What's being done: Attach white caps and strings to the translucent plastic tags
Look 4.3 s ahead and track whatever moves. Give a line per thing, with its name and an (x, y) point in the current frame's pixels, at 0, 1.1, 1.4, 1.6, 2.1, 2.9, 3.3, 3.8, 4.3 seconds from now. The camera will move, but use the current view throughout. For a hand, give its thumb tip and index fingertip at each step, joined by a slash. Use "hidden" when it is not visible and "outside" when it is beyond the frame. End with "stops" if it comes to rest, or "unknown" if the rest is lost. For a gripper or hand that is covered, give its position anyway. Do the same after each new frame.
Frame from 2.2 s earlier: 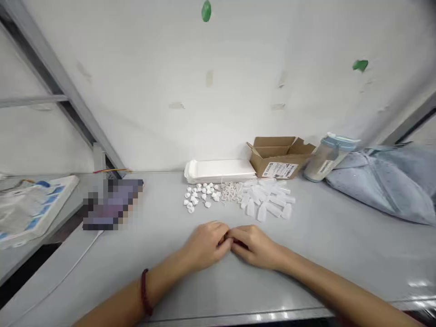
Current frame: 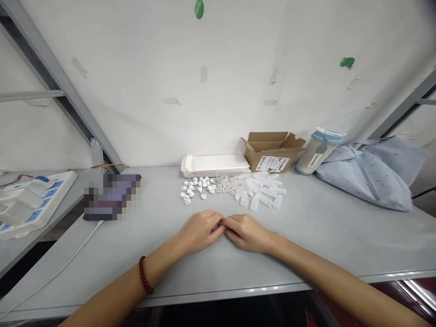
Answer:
translucent plastic tag: hidden hidden hidden hidden hidden (232, 198) (229, 205) (230, 207) (229, 211)
left hand: (222, 226)/(217, 232) (221, 180)/(224, 180) (225, 182)/(226, 183) (217, 193)/(218, 196) (216, 200)/(218, 203) (223, 202)/(220, 202) (220, 200)/(219, 200) (223, 205)/(228, 203) (227, 205)/(227, 207)
right hand: (226, 229)/(222, 232) (238, 205)/(234, 208) (240, 201)/(237, 200) (241, 201)/(236, 199) (246, 198)/(235, 192) (238, 203)/(230, 195) (232, 214)/(226, 204) (233, 213)/(228, 196) (230, 216)/(226, 207)

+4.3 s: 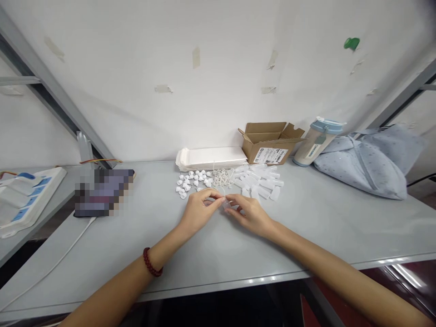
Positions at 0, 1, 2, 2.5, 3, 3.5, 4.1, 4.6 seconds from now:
translucent plastic tag: (226, 204) (230, 202) (226, 203) (230, 206) (229, 206) (190, 221) (187, 218) (186, 219)
thin white string: (224, 198) (226, 192) (224, 198) (226, 197) (229, 196) (194, 203) stops
left hand: (223, 199)/(224, 201) (230, 202)/(227, 200) (230, 203)/(226, 201) (223, 201)/(221, 186) (229, 213)/(233, 198) (191, 228)/(195, 212) stops
right hand: (227, 209)/(223, 200) (227, 206)/(225, 202) (225, 208)/(225, 201) (228, 205)/(225, 199) (227, 201)/(224, 200) (225, 205)/(230, 218) (224, 207)/(225, 216) (224, 208)/(225, 217)

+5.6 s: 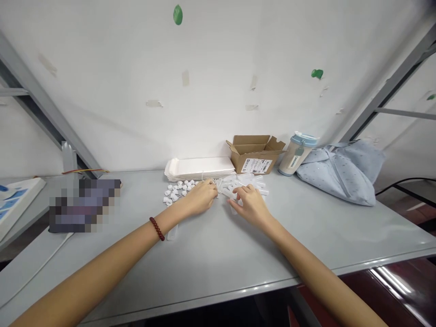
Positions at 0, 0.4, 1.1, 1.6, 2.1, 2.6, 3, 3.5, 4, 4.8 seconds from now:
translucent plastic tag: hidden hidden (216, 202) (216, 203) (219, 200) (214, 209) (216, 210) (214, 208) (210, 214) (199, 214)
thin white string: hidden (205, 178) (213, 193) (215, 195) (225, 201) (211, 200) (213, 203) (217, 203) (219, 206) (202, 200)
left hand: (212, 195)/(216, 200) (197, 182)/(209, 171) (205, 215)/(217, 195) (210, 217)/(220, 198) (213, 219)/(224, 202) (215, 207)/(214, 206) (215, 209)/(221, 208) (210, 213)/(220, 204) (211, 213)/(220, 208) (199, 223)/(203, 201)
right hand: (230, 200)/(232, 196) (227, 207)/(229, 201) (218, 208)/(217, 202) (221, 203)/(219, 197) (222, 205)/(218, 196) (217, 215)/(216, 209) (215, 218)/(214, 208) (215, 216)/(220, 207) (215, 213)/(222, 205) (211, 222)/(211, 219)

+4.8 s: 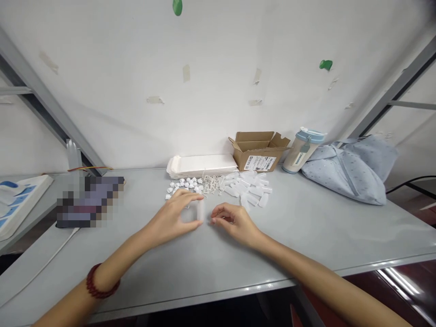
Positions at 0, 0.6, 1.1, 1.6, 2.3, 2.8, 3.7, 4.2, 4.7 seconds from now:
translucent plastic tag: (173, 223) (173, 223) (173, 223) (168, 226) (166, 228) stops
translucent plastic tag: (201, 211) (186, 223) (184, 225) (180, 225) stops
translucent plastic tag: (245, 202) (245, 202) (245, 202) (245, 202) (245, 202) (243, 203) (242, 204) (240, 205) (230, 193)
thin white string: (204, 197) (189, 210) (185, 210) (185, 210) (185, 210) (185, 210) (185, 210) (185, 210) hidden
thin white string: hidden hidden hidden hidden hidden hidden (203, 177) (197, 184) (203, 190)
left hand: (201, 220)/(205, 198) (183, 234)/(188, 211) (175, 241)/(179, 209) (175, 237)/(178, 213) (175, 239)/(178, 211) (195, 199)/(198, 196) (203, 177)/(203, 179) (195, 184)/(197, 184) (203, 189)/(204, 192)
right hand: (213, 219)/(213, 216) (210, 223)/(209, 222) (187, 246)/(189, 214) (180, 241)/(179, 210) (181, 243)/(181, 211) (228, 197)/(228, 192) (240, 197)/(244, 200) (235, 201)/(246, 208) (237, 193)/(245, 200)

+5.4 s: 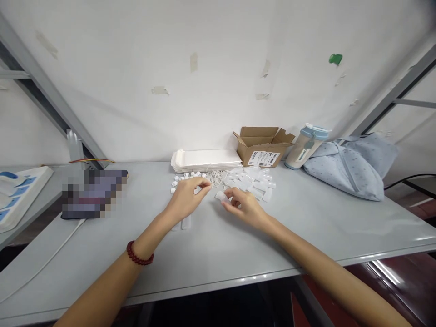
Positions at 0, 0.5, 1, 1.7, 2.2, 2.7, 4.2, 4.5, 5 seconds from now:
translucent plastic tag: (186, 223) hidden hidden hidden hidden hidden (178, 212) stops
translucent plastic tag: (222, 197) (223, 198) (224, 193) (225, 192) (226, 196) (201, 211) (187, 213) stops
thin white string: (212, 186) (219, 192) (225, 187) (222, 187) (213, 193) (205, 200) hidden hidden hidden
left hand: (210, 185)/(213, 187) (217, 194)/(221, 196) (219, 199)/(230, 188) (218, 196)/(224, 192) (225, 206)/(230, 191) (199, 221)/(205, 201) (185, 224)/(190, 201) (187, 223)/(190, 200) (189, 226)/(191, 203)
right hand: (224, 203)/(225, 198) (223, 205)/(222, 199) (226, 201)/(223, 187) (226, 198)/(225, 187) (224, 200)/(223, 190) (209, 215)/(206, 210) (194, 229)/(191, 204) (190, 227)/(191, 205) (188, 228)/(191, 204)

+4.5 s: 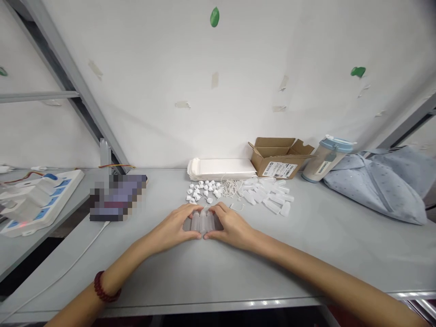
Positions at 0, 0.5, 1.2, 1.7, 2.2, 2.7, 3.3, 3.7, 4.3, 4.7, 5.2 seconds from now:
translucent plastic tag: (196, 223) (195, 223) (204, 221) (204, 221) (204, 221) hidden hidden hidden hidden hidden hidden
translucent plastic tag: (203, 223) (203, 224) (211, 222) hidden hidden hidden hidden hidden (214, 229) stops
translucent plastic tag: hidden hidden hidden hidden hidden (253, 191) (237, 207) stops
left hand: (202, 234)/(205, 210) (205, 237)/(206, 212) (204, 235)/(203, 210) (229, 210)/(233, 213) (223, 219)/(234, 218) (228, 207)/(235, 203) (235, 202)/(238, 206) (234, 203)/(237, 203) (233, 203)/(232, 205) (236, 207)/(235, 205) (238, 203)/(237, 206)
right hand: (205, 238)/(206, 215) (203, 239)/(205, 214) (207, 239)/(211, 206) (250, 195)/(248, 193) (249, 200)/(249, 197) (253, 195)/(249, 189) (234, 213)/(236, 207) (232, 211)/(237, 210) (231, 213)/(232, 208) (232, 213)/(231, 202) (232, 214)/(231, 199)

